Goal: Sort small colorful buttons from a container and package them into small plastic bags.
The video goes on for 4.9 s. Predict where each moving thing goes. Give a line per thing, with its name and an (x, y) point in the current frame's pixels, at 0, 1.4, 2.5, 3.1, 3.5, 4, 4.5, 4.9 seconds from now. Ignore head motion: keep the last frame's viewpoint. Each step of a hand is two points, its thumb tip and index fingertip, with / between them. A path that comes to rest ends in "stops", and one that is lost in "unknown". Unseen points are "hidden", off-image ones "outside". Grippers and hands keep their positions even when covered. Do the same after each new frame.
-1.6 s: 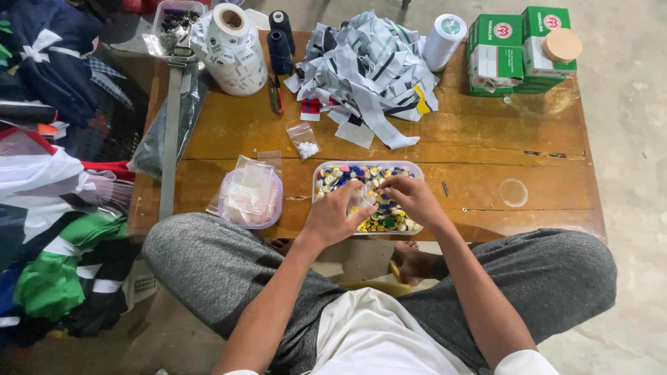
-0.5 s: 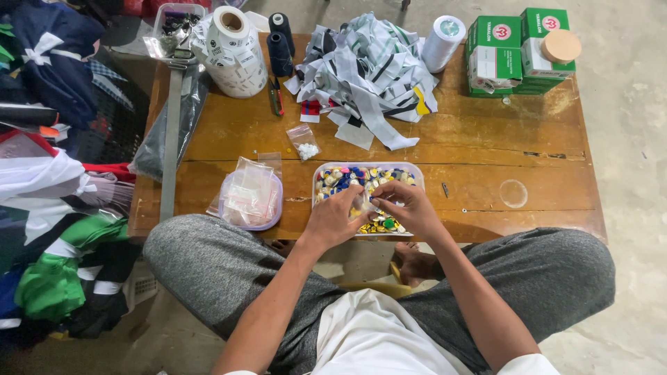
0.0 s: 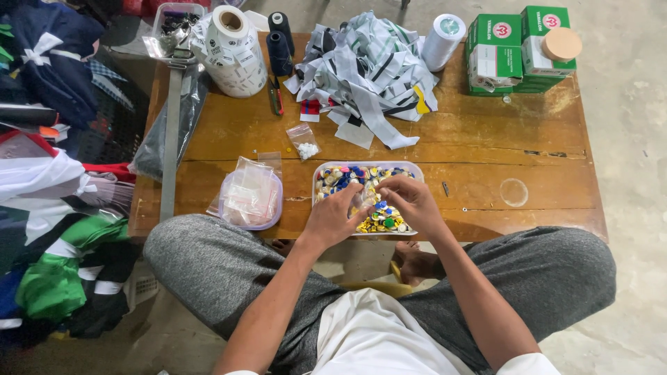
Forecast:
small clear plastic bag: (363, 199) (346, 188) (361, 198) (361, 197) (360, 197) (360, 199) stops
left hand: (372, 210)/(363, 192) (360, 191)/(346, 175) (371, 209)/(362, 191) (369, 205)/(363, 191) (369, 206)/(362, 191) stops
right hand: (380, 191)/(376, 186) (360, 202)/(361, 201) (381, 192)/(381, 180) (390, 202)/(385, 196) (388, 205)/(381, 200) (391, 204)/(386, 198) (388, 198)/(383, 190) (377, 200)/(376, 191)

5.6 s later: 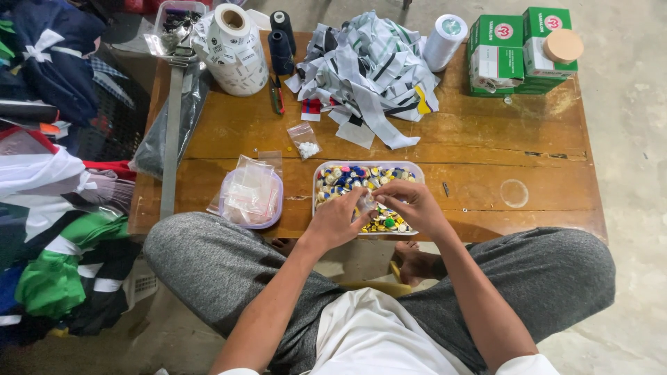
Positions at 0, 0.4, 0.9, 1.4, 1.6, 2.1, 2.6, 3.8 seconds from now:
right hand: (376, 199)/(370, 193) (384, 205)/(382, 181) (383, 200)/(376, 192) (390, 189)/(379, 179) (393, 187)/(382, 179) (388, 191)/(382, 178) (388, 187)/(385, 177) (374, 206)/(374, 198)

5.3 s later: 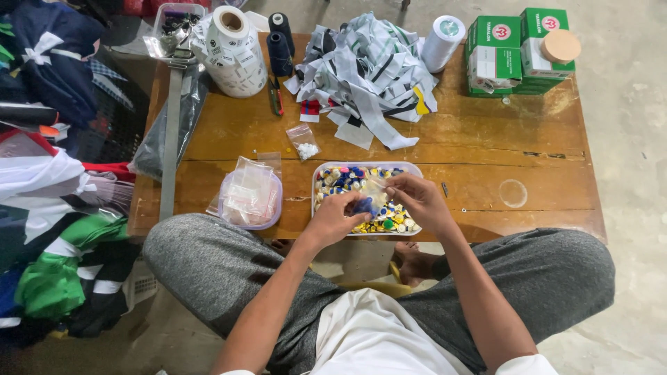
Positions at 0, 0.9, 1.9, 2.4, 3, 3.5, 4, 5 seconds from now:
left hand: (370, 217)/(367, 204) (376, 214)/(367, 201) (375, 210)/(364, 183) (377, 208)/(362, 190) (373, 203)/(360, 189) (373, 202)/(361, 190) (373, 204)/(362, 189) (374, 216)/(369, 199)
right hand: (387, 193)/(382, 186) (389, 189)/(385, 183) (370, 200)/(366, 197) (386, 183)/(385, 176) (389, 196)/(385, 188) (389, 191)/(382, 179) (385, 195)/(382, 179) (376, 205)/(375, 194)

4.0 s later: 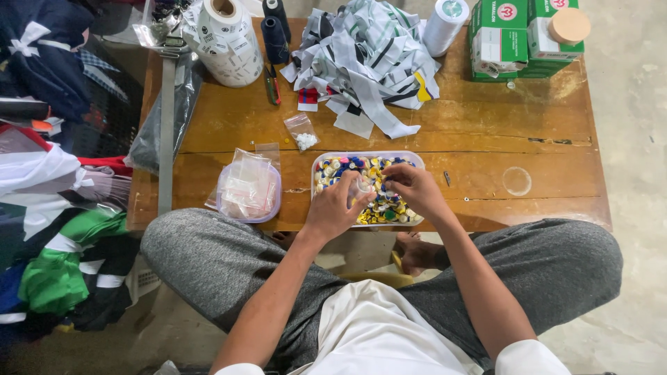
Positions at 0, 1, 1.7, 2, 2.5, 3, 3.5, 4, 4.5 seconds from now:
right hand: (385, 186)/(382, 170) (375, 197)/(374, 186) (382, 192)/(386, 175) (382, 197)/(377, 179) (378, 186)/(373, 175) (385, 175)/(381, 165) (386, 172)/(381, 162) (388, 181)/(381, 157) (389, 175)/(385, 162)

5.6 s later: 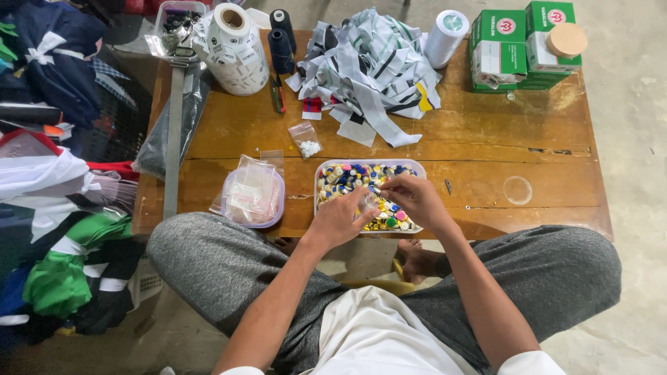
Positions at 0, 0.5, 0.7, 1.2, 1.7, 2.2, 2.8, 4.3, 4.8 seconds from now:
right hand: (383, 194)/(380, 187) (376, 202)/(373, 196) (377, 199)/(374, 193) (400, 179)/(395, 175) (397, 203)/(394, 193) (390, 198)/(383, 186) (390, 190)/(385, 177) (374, 201)/(372, 193) (383, 193)/(377, 188)

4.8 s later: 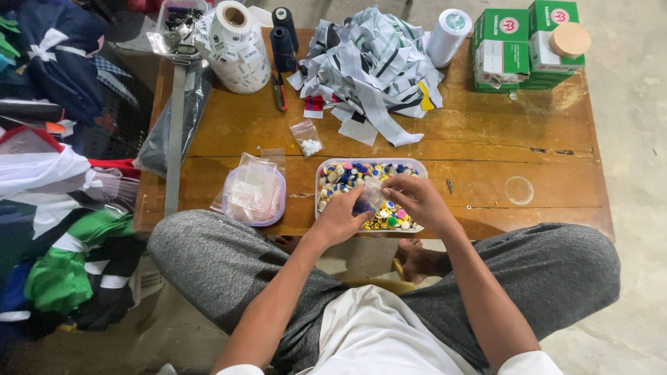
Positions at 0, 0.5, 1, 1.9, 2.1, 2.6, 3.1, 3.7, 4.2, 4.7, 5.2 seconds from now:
left hand: (376, 215)/(369, 199) (376, 217)/(373, 199) (378, 219)/(375, 200) (372, 209)/(373, 199) (375, 206)/(372, 199) (379, 208)/(370, 176) (382, 211)/(366, 180) (375, 200)/(359, 175) (374, 200)/(360, 173) (376, 202)/(365, 177) (378, 202)/(368, 181)
right hand: (384, 193)/(378, 187) (385, 191)/(379, 185) (385, 190)/(380, 185) (386, 189)/(380, 183) (387, 188)/(381, 182) (376, 197)/(371, 192) (376, 196)/(372, 195) (405, 173)/(399, 165) (391, 195)/(390, 187) (391, 200)/(387, 194) (391, 191)/(389, 184)

